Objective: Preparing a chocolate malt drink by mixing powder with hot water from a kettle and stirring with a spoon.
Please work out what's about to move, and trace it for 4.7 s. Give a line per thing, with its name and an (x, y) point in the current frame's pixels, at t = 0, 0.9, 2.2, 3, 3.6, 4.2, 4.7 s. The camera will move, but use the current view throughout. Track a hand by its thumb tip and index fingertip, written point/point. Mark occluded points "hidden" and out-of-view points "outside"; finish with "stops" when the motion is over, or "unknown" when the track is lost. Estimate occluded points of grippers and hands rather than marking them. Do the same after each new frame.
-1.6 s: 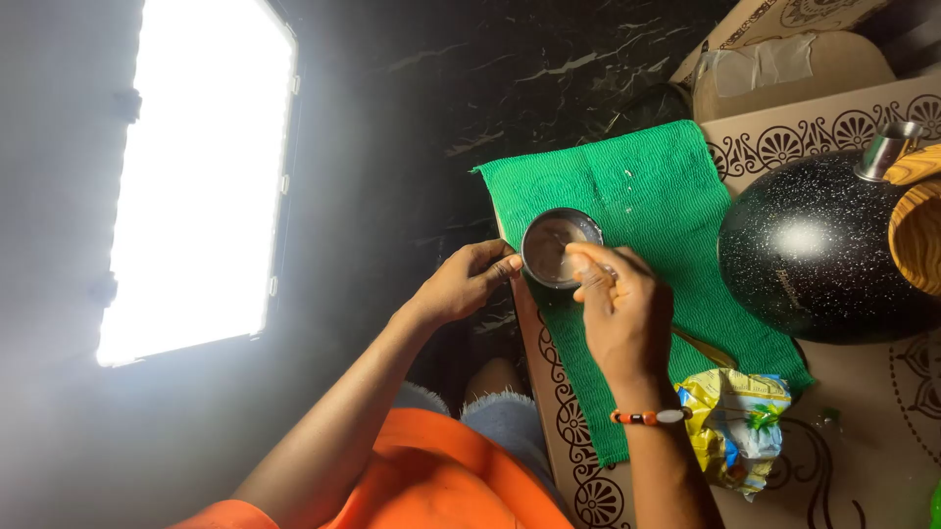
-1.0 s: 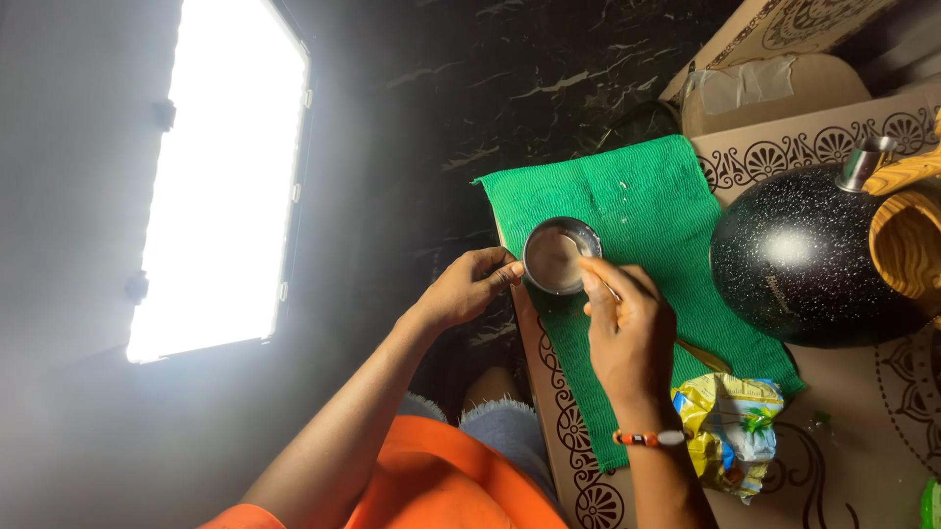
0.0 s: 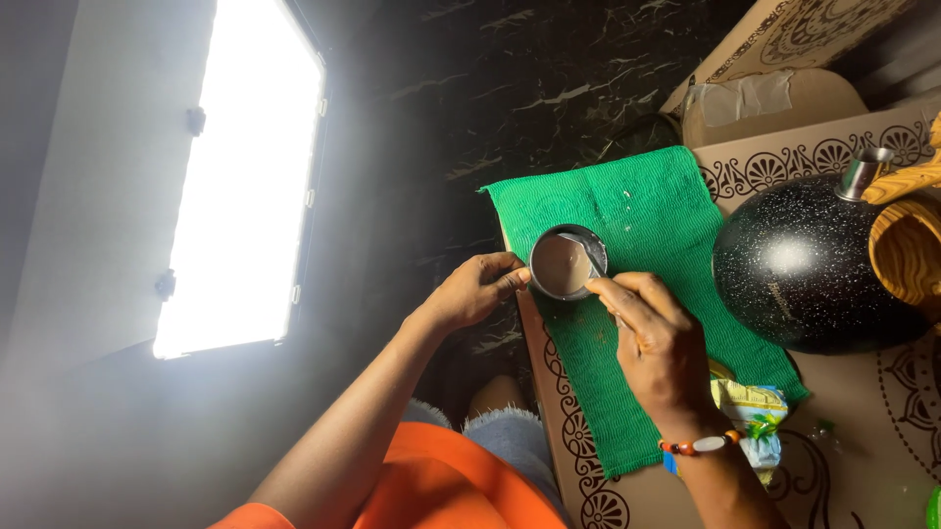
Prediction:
silver metal spoon: (594, 270) (613, 303) (585, 290) (588, 280) (573, 288) (570, 267) (579, 268)
right hand: (620, 304)/(596, 277) (630, 307)/(620, 294) (584, 307)/(581, 289) (589, 287)/(584, 270) (577, 301)/(574, 286) (575, 278)/(570, 265) (578, 273)/(574, 260)

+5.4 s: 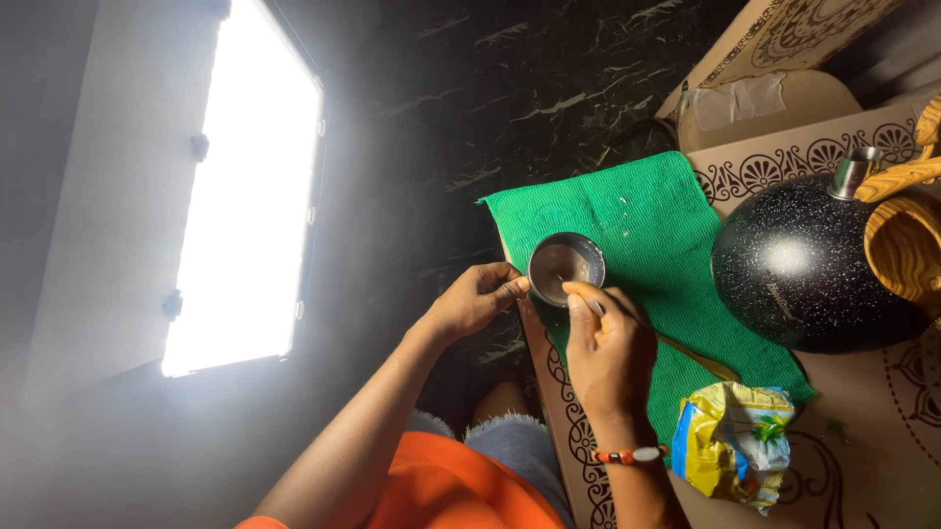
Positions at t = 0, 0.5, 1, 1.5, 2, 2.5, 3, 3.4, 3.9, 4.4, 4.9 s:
silver metal spoon: (573, 292) (582, 288) (608, 276) (590, 287) (567, 278) (587, 266) (595, 260) (598, 259) (592, 255) (583, 260) (580, 277)
right hand: (572, 295)/(570, 286) (573, 286)/(568, 278) (606, 268)/(599, 259) (602, 298)/(586, 288) (564, 282)/(555, 272) (583, 267)/(572, 255) (589, 258)/(581, 249) (594, 259)/(586, 251) (588, 252)/(579, 247) (579, 262)/(568, 255) (572, 278)/(564, 268)

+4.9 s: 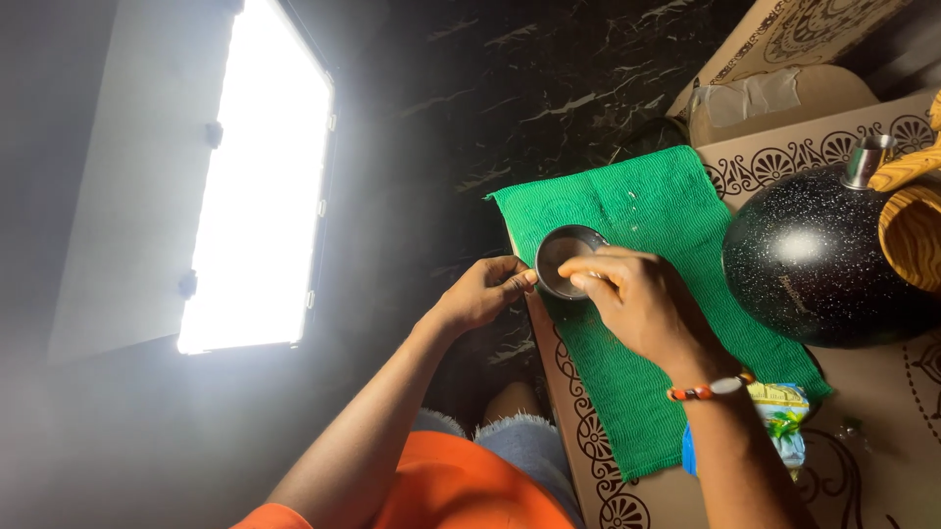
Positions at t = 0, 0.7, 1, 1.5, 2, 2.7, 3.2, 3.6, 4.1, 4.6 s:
silver metal spoon: (585, 273) (602, 251) (593, 272) (598, 254) (597, 248) (590, 284) (594, 271) (597, 276) (600, 267) (600, 262)
right hand: (578, 274)/(570, 264) (597, 253)/(589, 248) (598, 274)/(587, 269) (598, 254)/(589, 249) (592, 250)/(585, 243) (585, 285)/(577, 275) (604, 275)/(595, 268) (600, 282)/(589, 271) (608, 273)/(595, 263) (603, 269)/(594, 260)

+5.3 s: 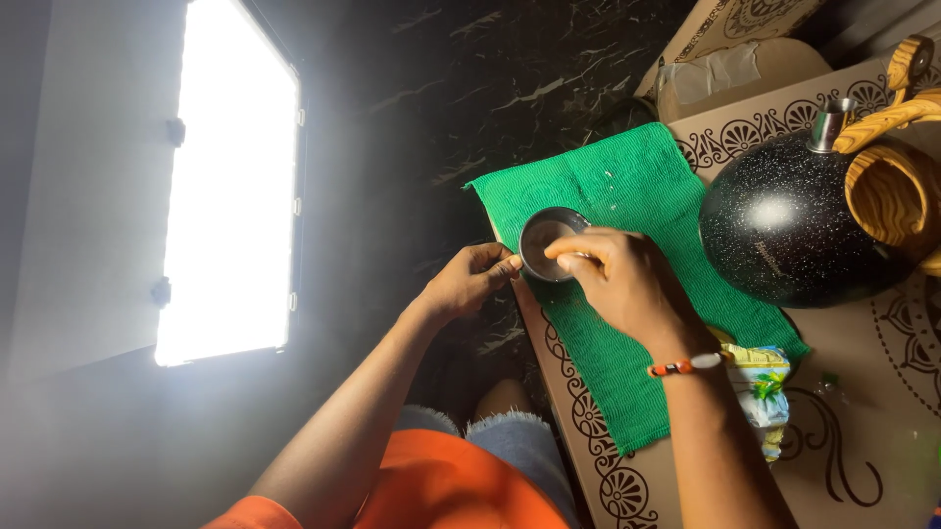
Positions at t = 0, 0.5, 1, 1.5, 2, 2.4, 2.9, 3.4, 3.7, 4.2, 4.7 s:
silver metal spoon: (570, 256) (570, 258) (577, 257) (584, 252) (585, 243) (583, 250) (580, 251) (588, 234) (578, 254) (583, 250) (584, 239)
left hand: (521, 258)/(515, 276) (517, 257)/(514, 273) (517, 258)/(514, 275) (517, 258)/(512, 276) (517, 256)/(512, 274) (517, 258)/(513, 273) (517, 260)/(509, 266) (516, 255)/(514, 251) (517, 256)/(517, 256) stops
right hand: (565, 257)/(555, 248) (569, 258)/(559, 250) (581, 262)/(570, 254) (588, 258)/(579, 251) (588, 248)/(576, 244) (587, 254)/(575, 246) (584, 254)/(574, 242) (590, 239)/(577, 232) (579, 260)/(567, 252) (585, 255)/(573, 247) (589, 245)/(576, 239)

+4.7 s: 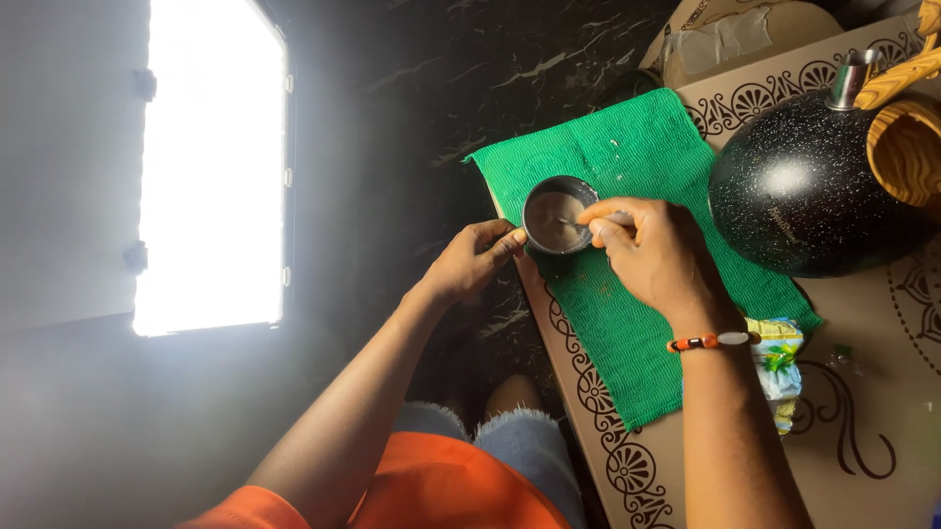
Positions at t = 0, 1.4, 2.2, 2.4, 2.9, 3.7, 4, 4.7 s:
silver metal spoon: (593, 220) (550, 243) (534, 240) (549, 232) (554, 212) (581, 185) (580, 190) (608, 187)
left hand: (526, 236)/(523, 247) (500, 235)/(501, 250) (499, 235)/(500, 249) (498, 234)/(500, 247) (502, 230)/(502, 245) (508, 221)/(513, 239) (514, 216)/(516, 240) (521, 198)/(519, 229)
right hand: (598, 226)/(584, 220) (566, 231)/(553, 225) (543, 227)/(532, 221) (568, 219)/(554, 212) (566, 207)/(553, 200) (586, 211)/(575, 202) (582, 219)/(571, 212) (592, 214)/(593, 194)

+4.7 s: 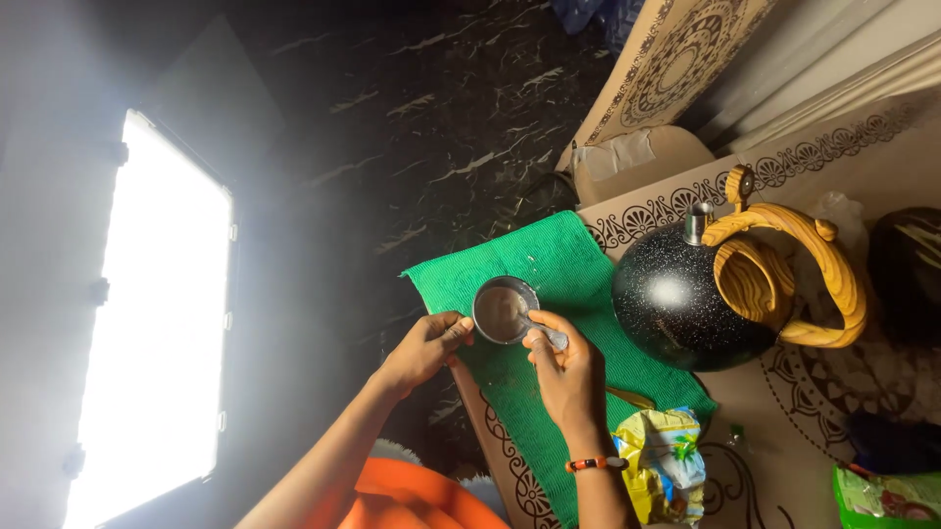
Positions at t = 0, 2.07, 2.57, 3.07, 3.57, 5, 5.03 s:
silver metal spoon: (538, 328) (556, 351) stops
green Milo powder packet: (890, 501) (890, 501) (849, 472) (782, 424) (636, 358) (610, 344) (613, 346)
left hand: (470, 320)/(471, 343) (382, 440)/(377, 435) (375, 455)/(372, 456) (585, 454)/(580, 434) (626, 423)/(613, 383) (600, 403)/(608, 383) (600, 404)/(607, 383)

